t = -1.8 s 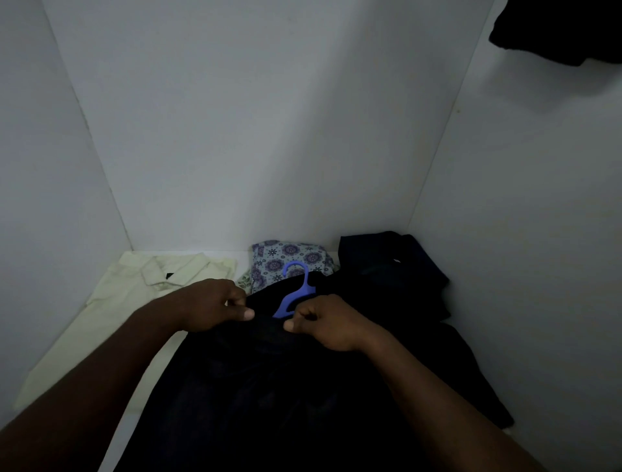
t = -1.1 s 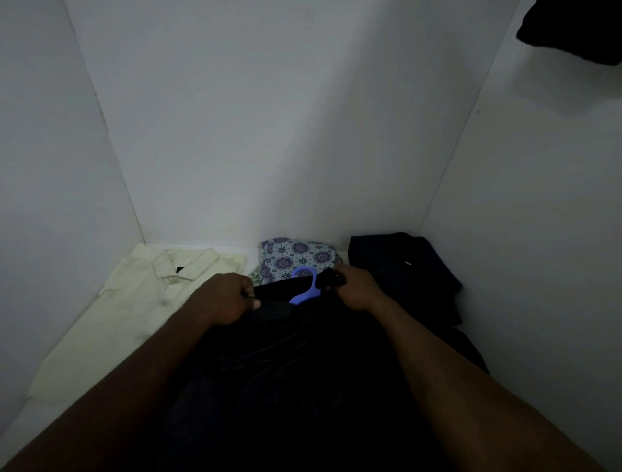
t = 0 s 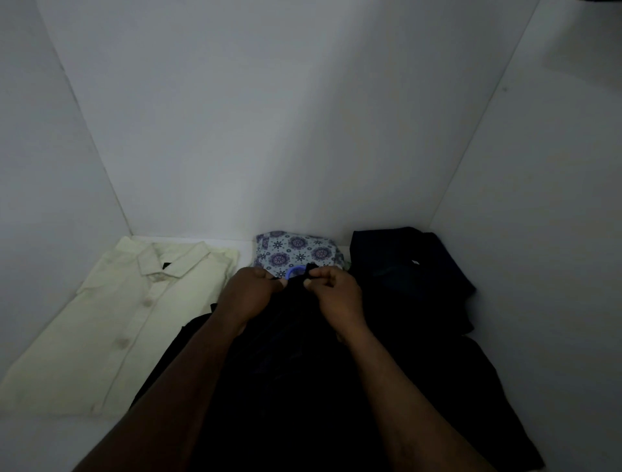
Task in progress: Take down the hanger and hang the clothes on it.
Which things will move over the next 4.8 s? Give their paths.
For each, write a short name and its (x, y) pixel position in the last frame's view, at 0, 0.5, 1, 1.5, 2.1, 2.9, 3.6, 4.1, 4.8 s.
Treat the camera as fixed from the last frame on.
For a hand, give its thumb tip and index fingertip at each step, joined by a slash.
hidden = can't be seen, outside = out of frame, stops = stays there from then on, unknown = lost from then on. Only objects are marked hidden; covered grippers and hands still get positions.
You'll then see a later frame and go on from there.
black button-up shirt: (287, 389) (293, 402) (296, 409) (296, 409) (295, 387) (309, 378) (306, 386) (308, 398) (305, 399)
blue plastic hanger: (297, 272) (305, 296) (303, 285) (304, 298) (309, 294) (315, 299) stops
left hand: (287, 281)/(277, 292) (297, 303)/(294, 314) (306, 316)/(298, 323) (298, 309)/(295, 319) (295, 296)/(283, 305) (320, 318)/(318, 323) (315, 313)/(309, 317) (317, 314)/(309, 328) (310, 318)/(314, 322)
right hand: (308, 285)/(310, 277) (315, 311)/(315, 314) (322, 319)/(311, 286) (315, 304)/(327, 298) (317, 308)/(327, 300) (326, 318)/(325, 309) (321, 317)/(327, 305) (318, 316)/(327, 309) (317, 320)/(325, 314)

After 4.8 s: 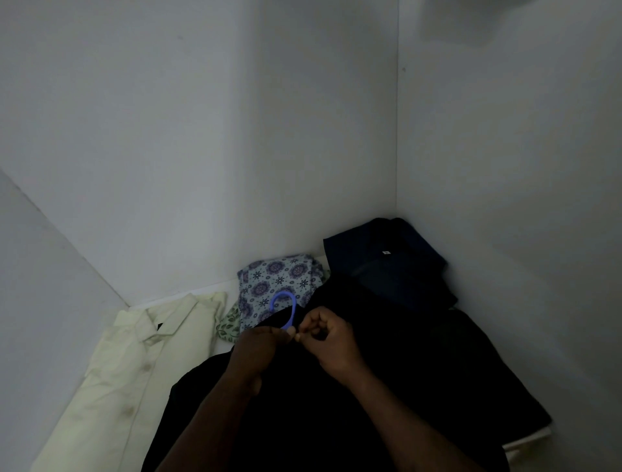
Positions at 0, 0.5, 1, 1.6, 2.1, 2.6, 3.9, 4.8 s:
black button-up shirt: (301, 418) (297, 421) (291, 424) (296, 427) (300, 429) (303, 434) (313, 440) (311, 449)
blue plastic hanger: (290, 322) (292, 317) (289, 302) (287, 300) (288, 307) (288, 319) (291, 322) (287, 310)
left hand: (289, 339)/(294, 341) (290, 328)/(306, 308) (284, 340)/(312, 322) (297, 333)/(294, 332) (291, 351)/(295, 337) (297, 344)/(295, 327) (300, 343)/(290, 332) (297, 340)/(306, 315)
right hand: (298, 337)/(303, 330) (297, 337)/(308, 333) (298, 342)/(313, 342) (301, 338)/(316, 337) (301, 338)/(301, 331) (308, 335)/(305, 329) (308, 334)/(311, 343) (303, 344)/(304, 340)

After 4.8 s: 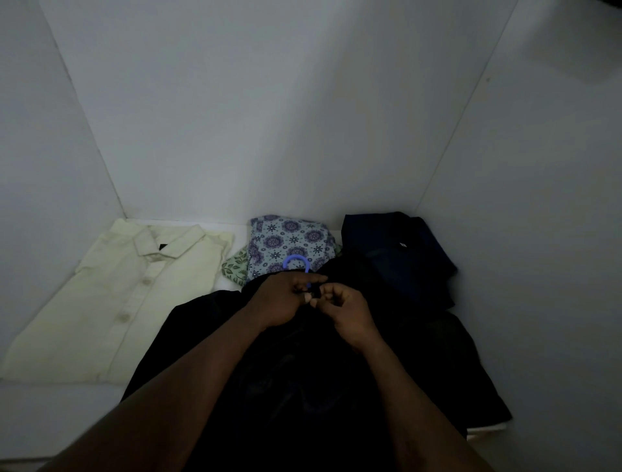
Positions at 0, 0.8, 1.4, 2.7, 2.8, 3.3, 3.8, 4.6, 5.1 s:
black button-up shirt: (301, 394) (287, 379) (290, 383) (280, 375) (282, 372) (292, 356) (299, 327) (307, 156) (354, 117)
blue plastic hanger: (307, 268) (306, 280) (309, 259) (293, 283) (294, 283) (293, 282) (294, 246) outside outside
left hand: (310, 297)/(324, 277) (315, 295)/(318, 288) (315, 293)/(311, 289) (287, 305)/(286, 295) (288, 296)/(285, 291) (298, 265)/(282, 266) (302, 196)/(291, 200) outside outside
right hand: (313, 302)/(315, 299) (322, 297)/(321, 297) (323, 296)/(320, 298) (302, 296)/(305, 282) (304, 294)/(308, 284) (296, 300)/(304, 293) (305, 225)/(315, 222) outside outside

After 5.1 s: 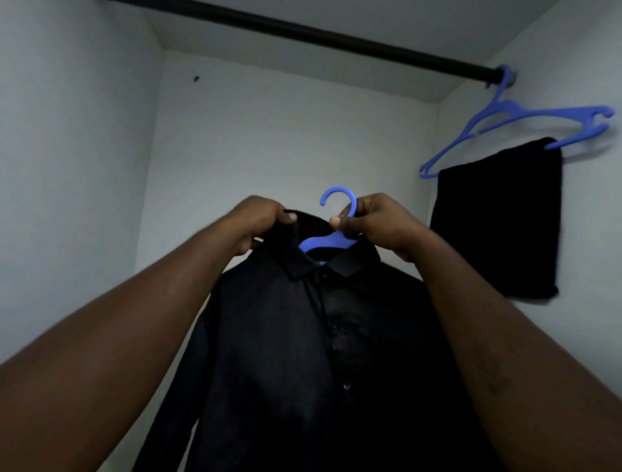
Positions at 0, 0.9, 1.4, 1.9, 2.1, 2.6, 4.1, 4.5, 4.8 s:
black button-up shirt: (330, 370) (371, 349) (357, 362) (344, 372) (342, 373) (346, 384) (303, 339) (284, 340) (279, 344)
blue plastic hanger: (332, 240) (384, 214) (380, 210) (367, 215) (362, 221) (359, 230) (305, 182) (298, 185) (295, 186)
left hand: (294, 222)/(295, 225) (298, 241)/(295, 244) (247, 262)/(250, 262) (225, 233)/(244, 224) (277, 233)/(286, 225) (358, 217)/(354, 222) (299, 174)/(293, 175) (295, 178)/(291, 182) (290, 178)/(287, 183)
right hand: (332, 222)/(338, 229) (387, 193)/(392, 200) (383, 188)/(389, 197) (373, 191)/(381, 200) (364, 200)/(371, 207) (359, 211)/(367, 215) (396, 195)/(407, 199) (399, 190)/(394, 207) (401, 233)/(382, 253)

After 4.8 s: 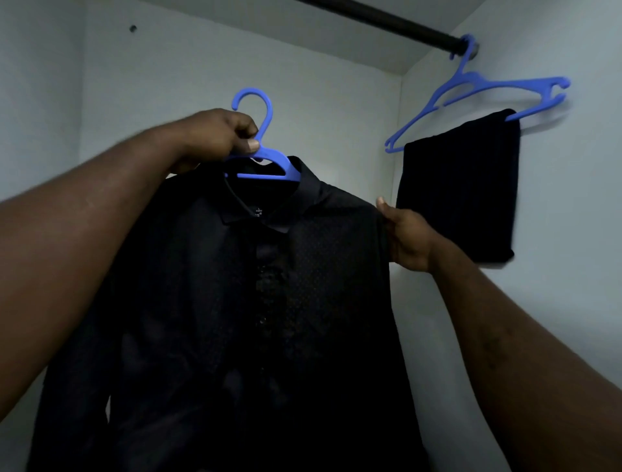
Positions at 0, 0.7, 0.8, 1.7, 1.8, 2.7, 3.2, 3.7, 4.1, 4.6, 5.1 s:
black button-up shirt: (253, 326) (245, 322) (260, 319) (272, 322) (280, 322) (332, 299) (386, 220) (419, 171) (411, 185) (410, 213) (500, 294)
blue plastic hanger: (262, 156) (249, 152) (252, 153) (287, 170) (297, 164) (342, 152) (389, 101) (434, 46) (417, 74) (424, 53) (420, 67)
left hand: (256, 147)/(253, 153) (248, 146)/(247, 150) (250, 149)/(248, 154) (284, 160)/(276, 158) (292, 154)/(285, 152) (318, 159)/(302, 169) (361, 114)/(351, 105) (401, 92)/(402, 55) (382, 135)/(385, 93) (373, 147)/(369, 113) (307, 266)/(287, 244)
right hand: (374, 205)/(354, 227) (383, 174)/(378, 172) (395, 147)/(391, 144) (344, 172)/(348, 180) (323, 179)/(334, 187) (363, 158)/(375, 166) (410, 99)/(421, 107) (460, 40)/(472, 45) (435, 72)/(450, 66) (392, 96)/(397, 84) (327, 267)/(343, 238)

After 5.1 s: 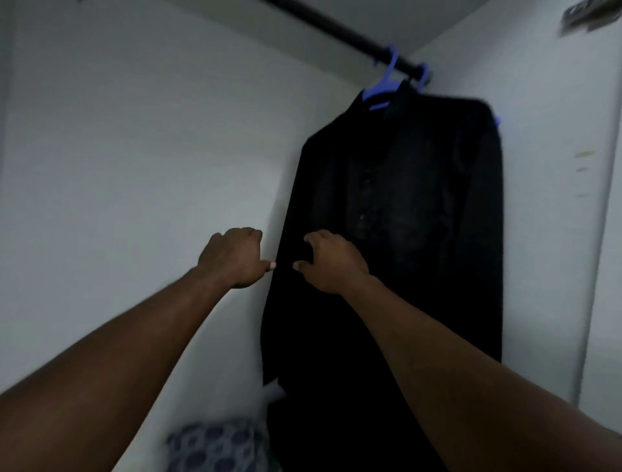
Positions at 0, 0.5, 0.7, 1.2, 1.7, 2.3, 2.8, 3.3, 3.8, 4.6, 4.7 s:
left hand: (273, 267)/(252, 245) (214, 459)/(166, 415) outside outside outside outside outside unknown
right hand: (293, 268)/(308, 240) (271, 447)/(289, 386) outside/(294, 434) outside/(323, 447) outside outside outside unknown

